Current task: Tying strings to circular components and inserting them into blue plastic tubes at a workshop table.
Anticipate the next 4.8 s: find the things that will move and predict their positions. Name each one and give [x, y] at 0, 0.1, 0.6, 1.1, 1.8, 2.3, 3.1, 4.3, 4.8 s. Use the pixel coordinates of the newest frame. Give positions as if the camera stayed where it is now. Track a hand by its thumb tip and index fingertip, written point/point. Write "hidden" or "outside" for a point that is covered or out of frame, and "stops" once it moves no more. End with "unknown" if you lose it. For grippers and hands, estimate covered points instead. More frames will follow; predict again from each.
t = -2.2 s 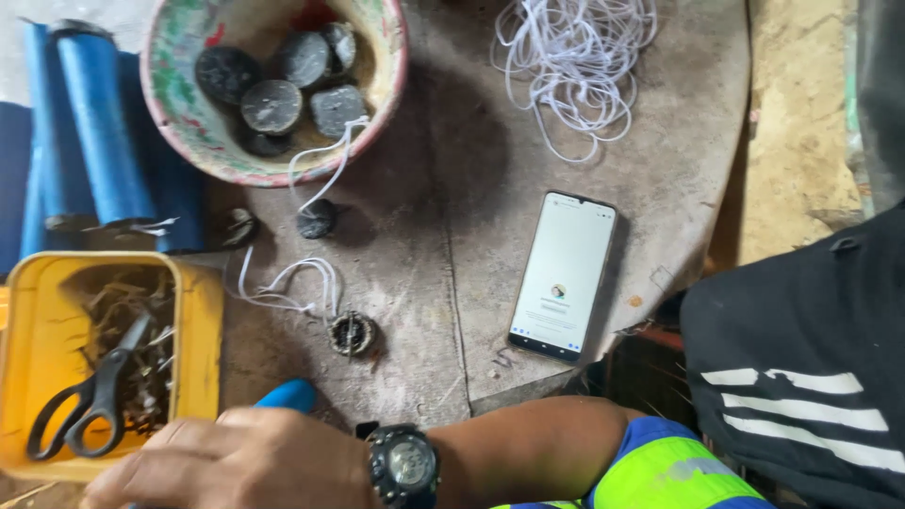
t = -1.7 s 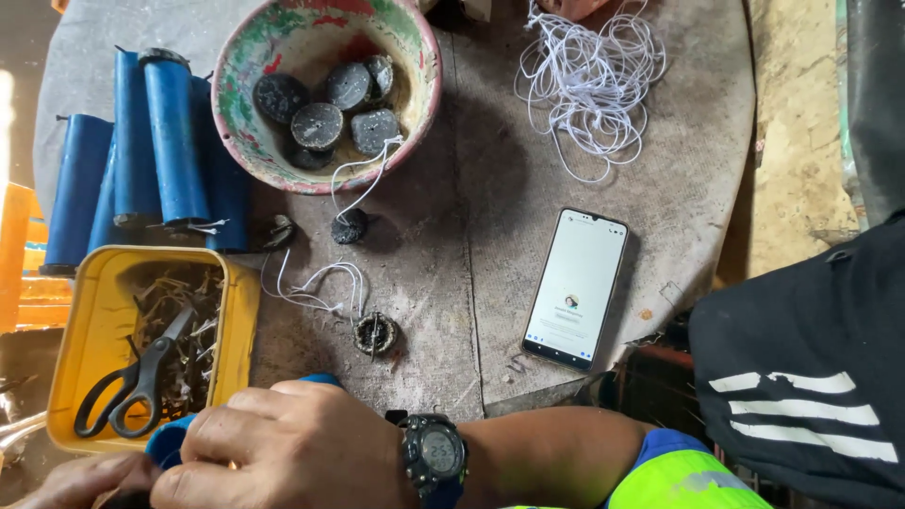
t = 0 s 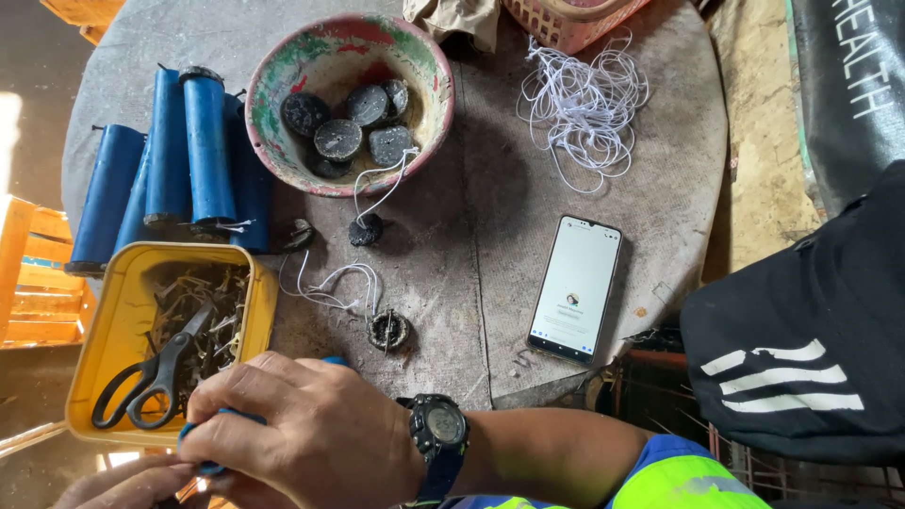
blue plastic tube: [262, 410] [245, 420] [263, 428] [221, 479] [241, 451] [271, 431] [332, 359] [317, 378] [219, 455]
black round cap with white string: hidden hidden hidden [179, 506] [173, 489] [215, 445] [335, 268] [383, 244] [332, 339]
left hand: [78, 506]/[77, 464] outside/[188, 475] [170, 499]/[169, 468] [251, 468]/[177, 439] [223, 502]/[146, 446] [266, 483]/[195, 404] outside/[185, 500] outside/[241, 427] unknown
right hand: [197, 480]/[187, 453] [196, 477]/[204, 453] outside/[183, 477] outside/[192, 458] [222, 487]/[213, 433] [243, 488]/[205, 469] [351, 286]/[307, 300] [392, 288]/[384, 239] [334, 371]/[323, 349]

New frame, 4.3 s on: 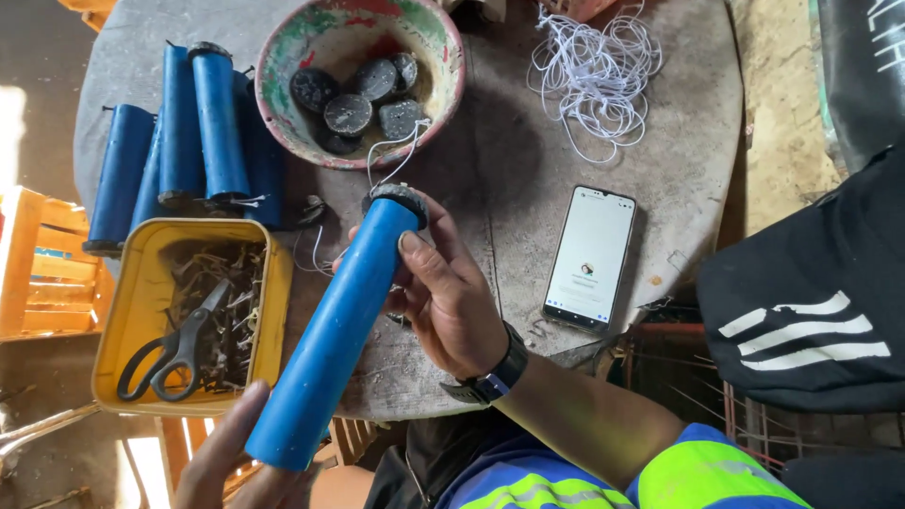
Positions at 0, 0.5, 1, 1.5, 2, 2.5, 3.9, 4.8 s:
blue plastic tube: [334, 334] [242, 407] [266, 432] [285, 394] hidden hidden [313, 399] [365, 398]
black round cap with white string: [396, 201] [346, 299] hidden hidden hidden hidden [261, 446] [366, 364]
right hand: [406, 241]/[396, 197] [350, 328]/[337, 311] [295, 463]/[267, 390] [254, 439]/[243, 423] [263, 473]/[266, 441] [259, 456]/[281, 430] [349, 365]/[346, 363] [378, 486]/[330, 477]

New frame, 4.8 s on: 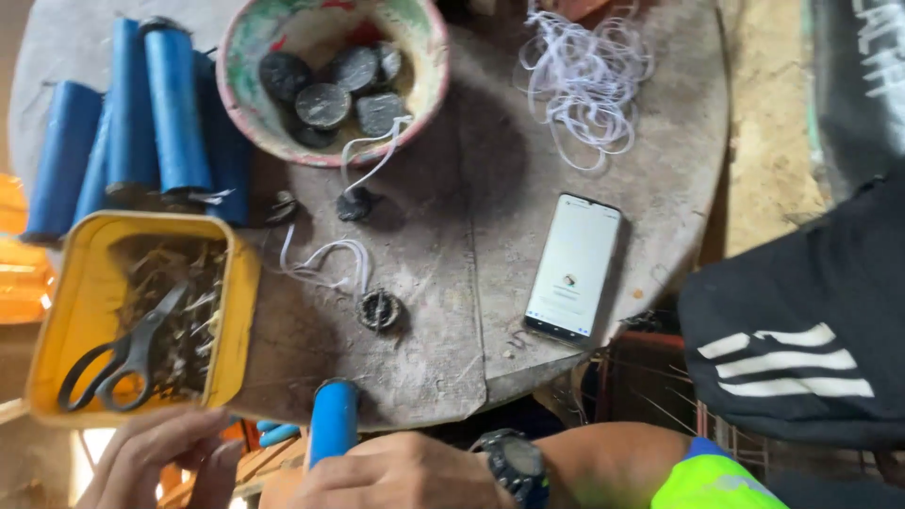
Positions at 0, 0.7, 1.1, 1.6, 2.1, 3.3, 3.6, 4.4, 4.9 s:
blue plastic tube: [334, 424] outside outside outside outside outside outside outside outside
black round cap with white string: [337, 386] [203, 494] outside outside hidden hidden hidden hidden hidden
small thin dark stick: hidden hidden hidden hidden [225, 443] outside outside hidden hidden
left hand: [229, 434]/[215, 410] [183, 328]/[185, 338] [117, 300]/[139, 315] [96, 328]/[131, 332] [199, 478]/[199, 467] outside outside outside outside
right hand: outside outside outside outside outside [204, 505]/[207, 502] outside [201, 506]/outside [204, 499]/[205, 507]

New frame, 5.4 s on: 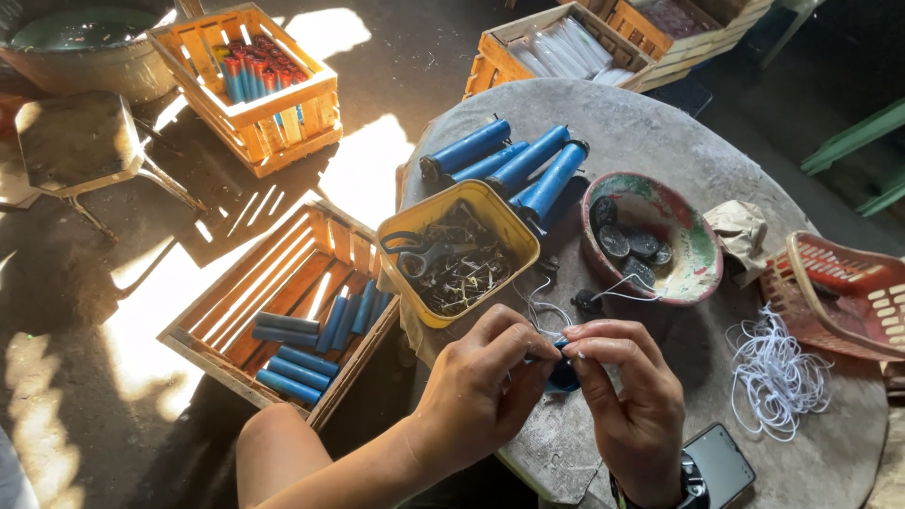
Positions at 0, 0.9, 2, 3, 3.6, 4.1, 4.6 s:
blue plastic tube: [560, 368] [546, 358] [548, 350] [539, 367] [544, 377] [550, 377] [542, 382]
small thin dark stick: hidden [538, 351] [530, 345] [522, 366] [529, 376] [540, 380] [556, 389]
left hand: [547, 361]/[553, 355] [518, 334]/[502, 355] [508, 331]/[512, 370] [496, 374]/[511, 394] [518, 380]/[484, 385] [532, 392]/[496, 408] [538, 400]/[498, 423]
right hand: [579, 357]/[567, 355] [575, 347]/[576, 352] [551, 368]/[582, 312] [539, 388]/[552, 315] [536, 398]/[554, 348] [542, 406]/[562, 352] [553, 419]/[565, 365]

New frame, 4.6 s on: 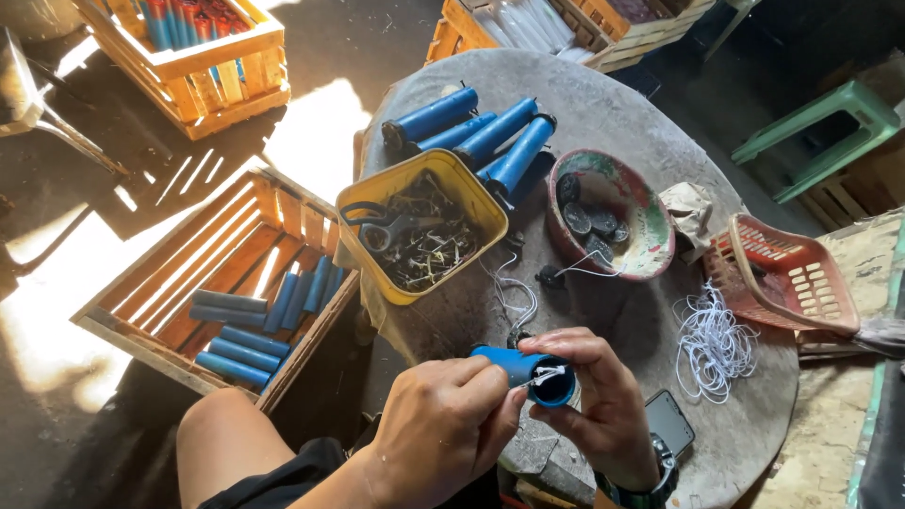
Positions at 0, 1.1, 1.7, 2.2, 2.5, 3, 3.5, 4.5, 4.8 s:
blue plastic tube: [523, 372] [554, 377] [565, 370] [566, 380] [539, 397] [536, 401] [539, 401] [581, 372] [580, 371]
black round cap with white string: hidden hidden hidden hidden hidden [522, 353] [522, 353] [489, 399] [490, 397]
small thin dark stick: [539, 379] [555, 375] [566, 369] [566, 371] [558, 395] [559, 421] [562, 424] [654, 330] [645, 326]
left hand: [521, 391]/[479, 416] [538, 378]/[521, 383] [552, 368]/[534, 375] [543, 374]/[529, 374] [518, 389]/[490, 409] [523, 429]/[492, 447] [526, 434]/[496, 451] [515, 434]/[503, 347] [506, 421]/[499, 356]
right hand: [535, 409]/[546, 354] [583, 375]/[574, 377] [593, 368]/[583, 374] [558, 413]/[563, 362] [528, 434]/[544, 372] [523, 461]/[529, 392] [535, 458]/[538, 393] [607, 386]/[586, 342] [603, 382]/[580, 345]

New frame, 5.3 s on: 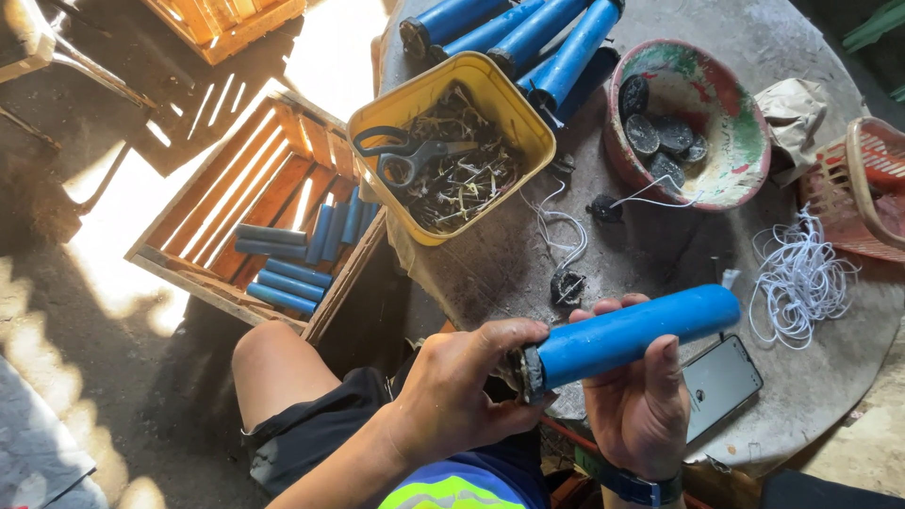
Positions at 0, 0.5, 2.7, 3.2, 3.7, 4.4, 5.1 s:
blue plastic tube: [635, 335] [633, 338] hidden hidden [559, 19] stops
black round cap with white string: [527, 372] [516, 360] hidden hidden [523, 42] stops
blue plastic tube: [270, 236] [270, 236] [262, 250] [265, 252] [175, 179] [576, 269] [628, 238]
black round cap with white string: [567, 287] [567, 287] [567, 287] [567, 287] [567, 287] [567, 287] [684, 290]
left hand: [549, 396]/[538, 330] [537, 395]/[528, 315] [283, 234]/[292, 230] [266, 243]/[265, 240] [111, 190]/[140, 192] [583, 291]/[584, 242] [584, 297]/[572, 246]

